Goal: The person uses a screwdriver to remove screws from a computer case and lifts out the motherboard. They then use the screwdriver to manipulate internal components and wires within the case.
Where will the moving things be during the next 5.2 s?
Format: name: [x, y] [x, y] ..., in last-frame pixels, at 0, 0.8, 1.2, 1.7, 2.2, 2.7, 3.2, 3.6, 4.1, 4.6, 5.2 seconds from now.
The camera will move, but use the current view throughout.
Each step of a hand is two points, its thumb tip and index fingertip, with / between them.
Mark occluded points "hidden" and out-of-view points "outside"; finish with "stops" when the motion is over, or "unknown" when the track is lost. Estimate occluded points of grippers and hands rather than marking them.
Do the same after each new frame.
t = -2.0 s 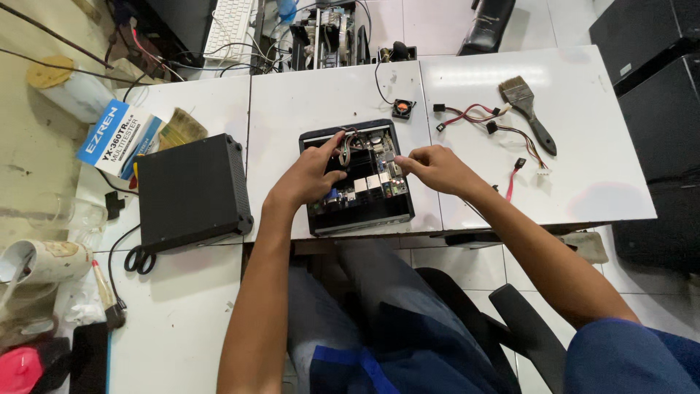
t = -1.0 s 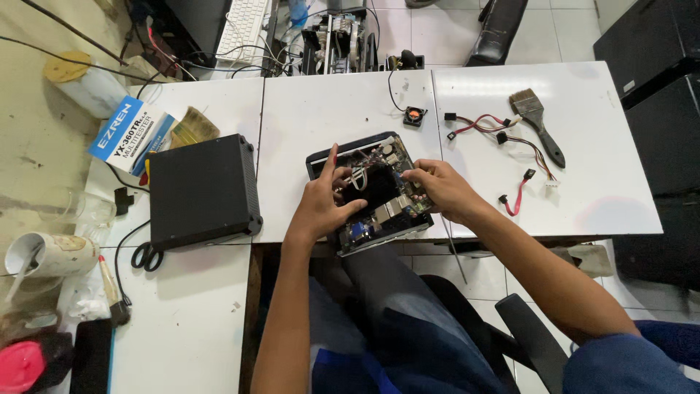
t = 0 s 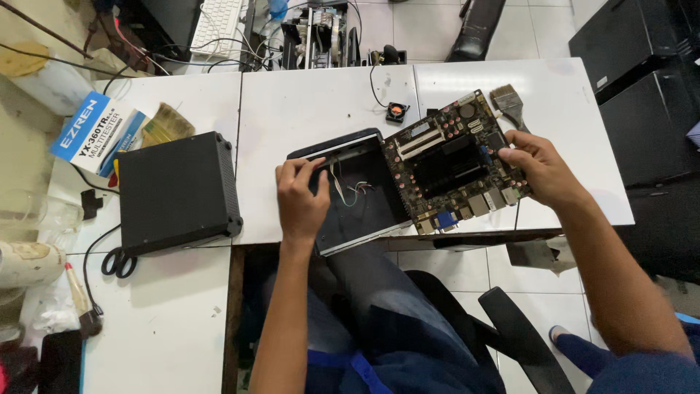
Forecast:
motherboard with black heatsink: [454, 164] [467, 160] [461, 161] [456, 165] [454, 167] [452, 164] [437, 159] [437, 156] [436, 169] [426, 183] [416, 181]
yellow-handled screwdriver: [517, 206] [529, 204] [522, 203] [514, 207] [510, 210] [507, 207] [491, 209] [489, 207] [489, 214] [482, 221] [472, 223]
bundle of thin case wires: [348, 190] [348, 190] [348, 190] [348, 190] [348, 190] [348, 190] [348, 190] [353, 181] [331, 158] [349, 173] [339, 144]
left hand: [322, 172]/[323, 158] [397, 144]/[389, 126] [391, 138]/[392, 130] [392, 151]/[398, 140] [386, 154]/[393, 143] [379, 147]/[386, 132] [315, 158]/[318, 148] [349, 197]/[349, 176] [343, 209]/[342, 204] [331, 181]/[340, 164] [335, 156]/[331, 150]
right hand: [500, 151]/[501, 158] [515, 148]/[510, 152] [504, 148]/[501, 150] [501, 151]/[494, 152] [492, 152]/[486, 154] [496, 150]/[490, 151] [483, 146]/[477, 147] [481, 144]/[476, 145] [480, 154]/[473, 157] [468, 164]/[463, 166] [458, 166]/[454, 170]

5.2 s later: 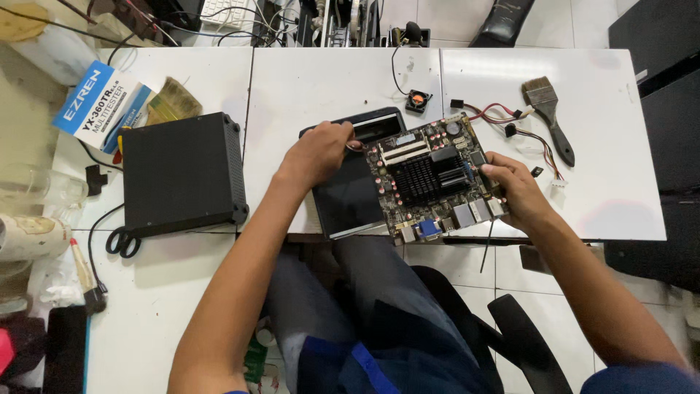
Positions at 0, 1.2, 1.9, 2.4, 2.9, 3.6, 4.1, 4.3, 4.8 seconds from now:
motherboard with black heatsink: [433, 180] [362, 186] [365, 189] stops
yellow-handled screwdriver: [491, 229] hidden [368, 162] [437, 152] [435, 154] [437, 160] [439, 149] stops
bundle of thin case wires: [354, 144] [322, 127] [326, 129] [329, 137] [330, 140] [328, 134] [338, 138] stops
left hand: [348, 146]/[345, 139] [331, 114]/[327, 125] [332, 118]/[329, 131] [331, 119]/[329, 131] [328, 117]/[326, 131] [335, 122]/[328, 135] [346, 135]/[337, 142] [346, 135]/[338, 141] [339, 136]/[335, 142]
right hand: [482, 166]/[477, 171] [396, 150]/[421, 171] [363, 169]/[362, 164] [373, 168]/[368, 161] [370, 172]/[366, 163] [365, 199]/[362, 166] [390, 195]/[371, 165] [389, 195]/[370, 164] [383, 202]/[361, 167]

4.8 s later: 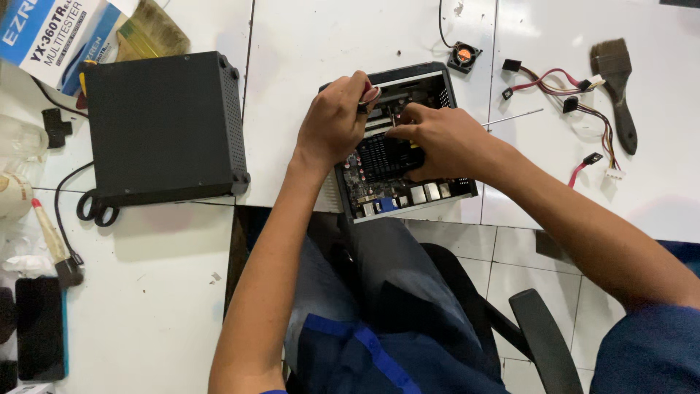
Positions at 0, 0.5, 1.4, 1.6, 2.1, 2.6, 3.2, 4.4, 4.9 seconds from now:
yellow-handled screwdriver: [486, 124] [486, 122] [473, 126] [475, 125] [474, 125] [476, 125] [503, 110] [488, 138] [557, 113]
bundle of thin case wires: [371, 96] [374, 96] [381, 101] [382, 106] [378, 101] [379, 105] [368, 118] [430, 177] [430, 177]
left hand: [369, 93]/[363, 100] [361, 98]/[364, 101] [373, 92]/[364, 104] [382, 97]/[364, 107] [378, 95]/[365, 103] [378, 96]/[366, 105] [388, 114]/[357, 107] [422, 79]/[450, 61] [512, 94]/[505, 69]
right hand: [410, 177]/[387, 132] [403, 178]/[391, 131] [394, 184]/[388, 139] [400, 184]/[388, 141] [398, 184]/[388, 145] [396, 190]/[385, 142] [441, 107]/[446, 83] [453, 134]/[453, 122] [518, 67]/[510, 69]

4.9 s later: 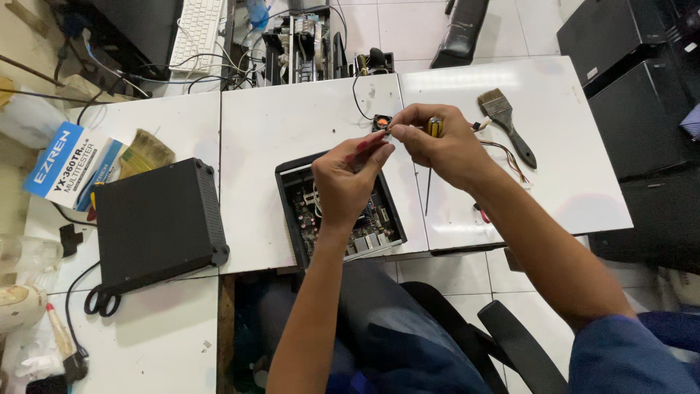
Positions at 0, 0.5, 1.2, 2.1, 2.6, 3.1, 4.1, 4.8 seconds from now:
yellow-handled screwdriver: [432, 153] [434, 147] [451, 138] [462, 153] [451, 161] [413, 160] [401, 178] [408, 177]
tiny screw: [387, 131] [387, 114] [338, 155] [341, 163] [352, 178] [326, 187] [330, 193] [333, 186]
left hand: [394, 147]/[384, 133] [387, 119]/[390, 111] [338, 161]/[335, 155] [342, 168]/[339, 163] [347, 180]/[350, 177] [324, 191]/[321, 186] [327, 198]/[328, 191] [328, 191]/[337, 162]
right hand: [395, 130]/[392, 131] [394, 114]/[387, 114] [490, 117]/[459, 132] [509, 123]/[473, 145] [463, 153]/[457, 164] [434, 141]/[442, 146] [420, 169]/[422, 172] [434, 171]/[430, 169]

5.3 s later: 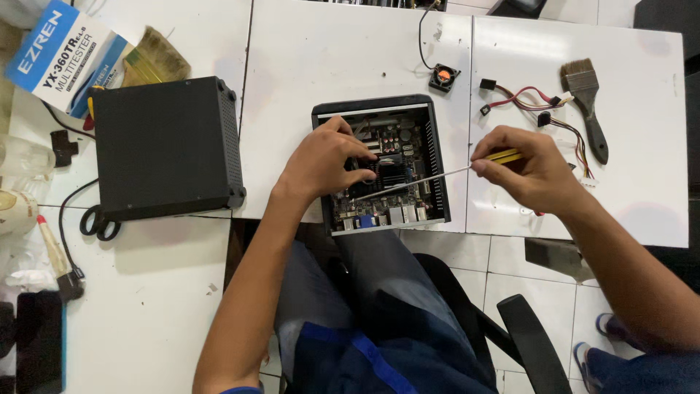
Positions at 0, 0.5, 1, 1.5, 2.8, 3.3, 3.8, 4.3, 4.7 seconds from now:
yellow-handled screwdriver: [454, 172] [414, 178] [401, 178] [398, 180] [382, 174] [380, 171] [379, 170] [372, 177] [365, 183]
right hand: [473, 166]/[476, 163] [425, 171]/[422, 166] [411, 172]/[410, 166] [407, 178]/[406, 172] [381, 173]/[384, 168] [376, 169]/[380, 164] [376, 165]/[384, 164] [370, 178]/[374, 172] [370, 189]/[365, 181]

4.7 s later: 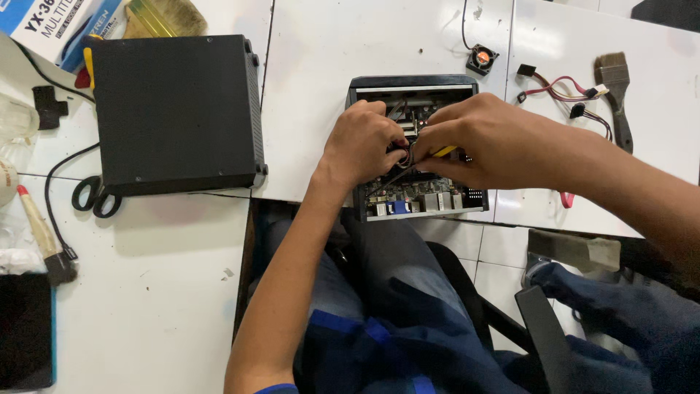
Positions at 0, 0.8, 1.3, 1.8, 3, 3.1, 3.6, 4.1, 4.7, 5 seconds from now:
yellow-handled screwdriver: [416, 166] [398, 173] [389, 176] [393, 174] [392, 181] [390, 181] [393, 177] [389, 179] [392, 179] [386, 180]
left hand: [404, 154]/[404, 145] [396, 147]/[398, 146] [392, 145]/[385, 152] [385, 146]/[376, 150] [387, 143]/[375, 152] [383, 142]/[376, 153] [389, 147]/[376, 143] [392, 148]/[376, 148] [389, 148]/[375, 145] [386, 148]/[377, 145]
right hand: [422, 173]/[414, 164] [406, 176]/[391, 150] [399, 171]/[394, 154] [418, 165]/[417, 173] [408, 167]/[414, 178] [405, 174]/[398, 186] [400, 156]/[399, 158] [407, 173]/[396, 160] [402, 174]/[400, 175] [389, 159]/[400, 157]

